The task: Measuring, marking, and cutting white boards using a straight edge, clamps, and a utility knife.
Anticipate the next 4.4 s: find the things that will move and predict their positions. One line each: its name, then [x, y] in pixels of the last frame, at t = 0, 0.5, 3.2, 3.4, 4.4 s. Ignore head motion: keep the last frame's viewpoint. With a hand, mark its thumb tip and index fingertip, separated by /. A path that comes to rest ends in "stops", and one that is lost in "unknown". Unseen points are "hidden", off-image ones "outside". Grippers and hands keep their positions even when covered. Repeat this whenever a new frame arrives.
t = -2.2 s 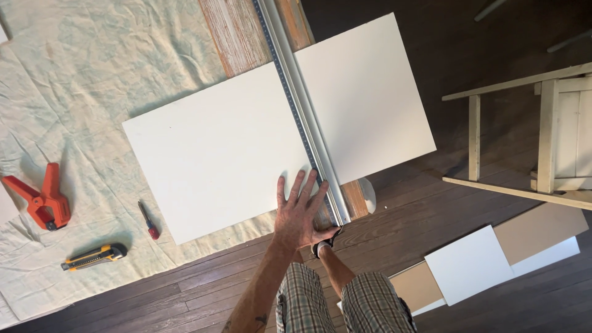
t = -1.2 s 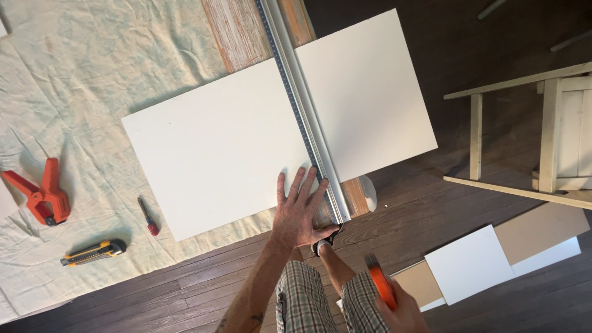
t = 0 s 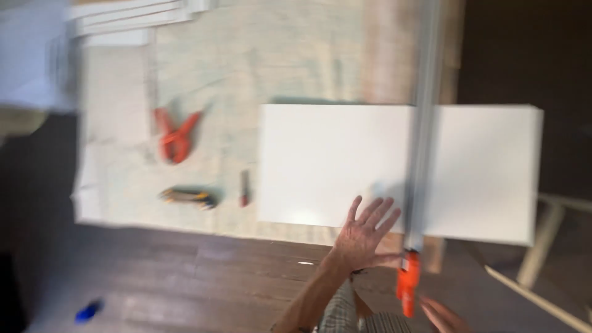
orange spring clamp: [176, 137] [176, 136] hidden outside [467, 87]
left hand: [389, 256]/[389, 211] [193, 148]/[173, 142] [440, 131]/[431, 108] stops
right hand: [417, 299]/[409, 292] [473, 264]/[468, 258] unknown

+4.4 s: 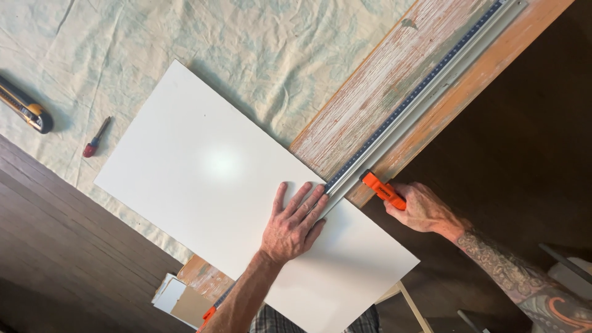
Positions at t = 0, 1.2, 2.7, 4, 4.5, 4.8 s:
yellow and black utility knife: [22, 105] [22, 105] [194, 270] outside outside [218, 330]
left hand: [324, 220]/[331, 196] [325, 221]/[326, 197] [143, 295]/[151, 262] [216, 296]/[224, 282] [213, 294]/[239, 280] [211, 296]/[237, 267]
right hand: [384, 205]/[390, 197] [448, 219]/[446, 183] [154, 294]/[176, 260] outside outside outside/[228, 331]

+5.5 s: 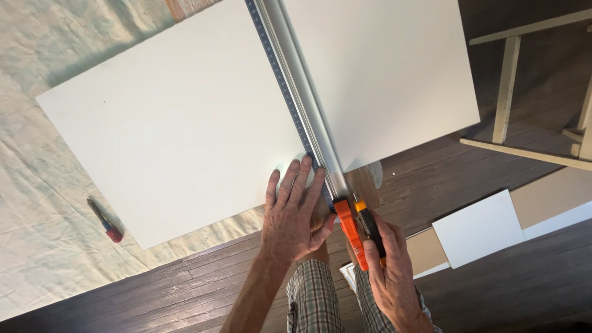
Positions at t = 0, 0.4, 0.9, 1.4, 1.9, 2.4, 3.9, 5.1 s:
yellow and black utility knife: [370, 228] [379, 198] [310, 39] [300, 36] [306, 222] [274, 239] [275, 239] [365, 221]
left hand: [337, 216]/[323, 170] [324, 188]/[315, 156] [298, 56]/outside [282, 37]/outside [285, 60]/[270, 6] [283, 77]/[264, 3] [283, 83]/[265, 6] [299, 94]/[265, 4]
right hand: [370, 244]/[372, 214] [380, 212]/[381, 181] [307, 57]/[317, 32] [302, 56]/[308, 28] [318, 229]/[304, 208] [293, 242]/[268, 224] [299, 244]/[275, 225] [369, 236]/[366, 208]

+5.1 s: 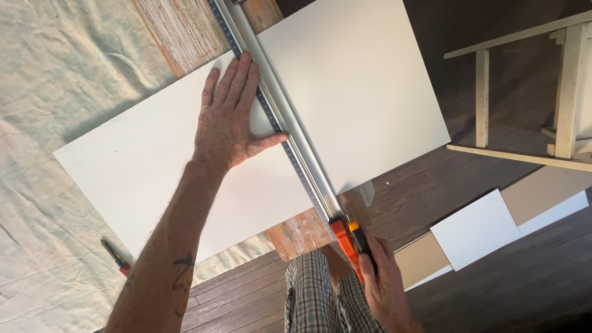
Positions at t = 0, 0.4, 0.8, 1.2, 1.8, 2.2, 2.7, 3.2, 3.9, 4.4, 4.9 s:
yellow and black utility knife: [360, 241] [359, 241] [361, 242] [320, 138] [287, 88] [285, 80] [283, 84] [286, 87] [288, 87] [277, 65] [270, 70]
left hand: [291, 137]/[255, 66] [290, 136]/[254, 66] [291, 135]/[254, 66] [294, 136]/[258, 63] [306, 150]/[261, 67] [304, 153]/[261, 67] [304, 145]/[259, 63] [302, 146]/[258, 64] [304, 150]/[260, 66] [300, 154]/[262, 67] [299, 152]/[261, 67]
right hand: [365, 256]/[361, 229] [362, 256]/[360, 229] [365, 255]/[360, 229] [324, 159]/[324, 129] [289, 103]/[290, 79] [288, 97]/[286, 72] [283, 99]/[285, 72] [287, 102]/[287, 73] [288, 102]/[289, 73] [284, 85]/[277, 51] [280, 98]/[269, 50]

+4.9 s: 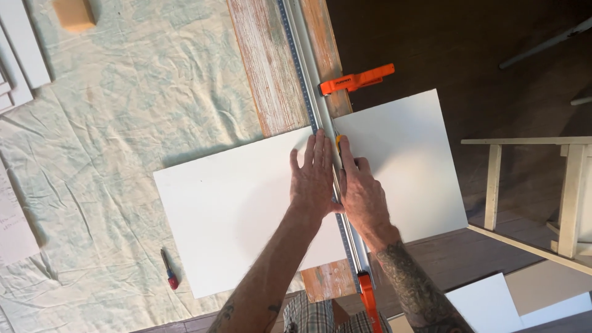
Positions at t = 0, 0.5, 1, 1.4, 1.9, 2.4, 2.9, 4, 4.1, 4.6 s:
yellow and black utility knife: [340, 152] [342, 157] [346, 177] [355, 208] [371, 266] [382, 291] [349, 161] [341, 158] [341, 161] [357, 219]
right hand: [343, 172]/[343, 138] [346, 180]/[344, 144] [351, 201]/[350, 166] [360, 232]/[357, 198] [373, 293]/[374, 255] [384, 313]/[388, 275] [351, 176]/[354, 142] [347, 177]/[343, 145] [348, 182]/[344, 149] [361, 242]/[357, 206]

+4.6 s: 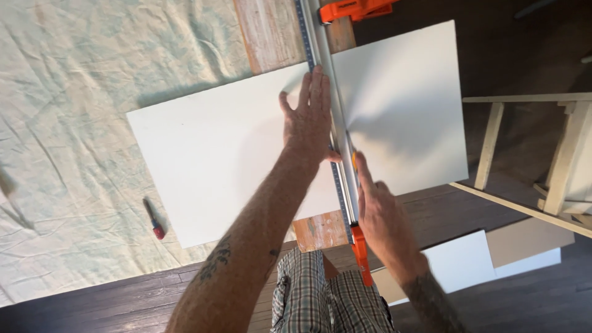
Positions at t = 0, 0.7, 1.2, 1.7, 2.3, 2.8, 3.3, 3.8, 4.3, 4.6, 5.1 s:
yellow and black utility knife: [356, 168] [393, 230] [345, 87] [337, 88] [349, 140] [370, 227] [373, 159] [337, 83] [337, 96] [351, 149] [372, 243]
right hand: [359, 192]/[357, 155] [386, 252]/[395, 212] [347, 106]/[347, 64] [343, 111]/[342, 73] [353, 162]/[352, 127] [369, 253]/[370, 218] [371, 175]/[377, 137] [343, 106]/[342, 66] [343, 125]/[340, 82] [351, 169]/[355, 132] [372, 268]/[372, 229]

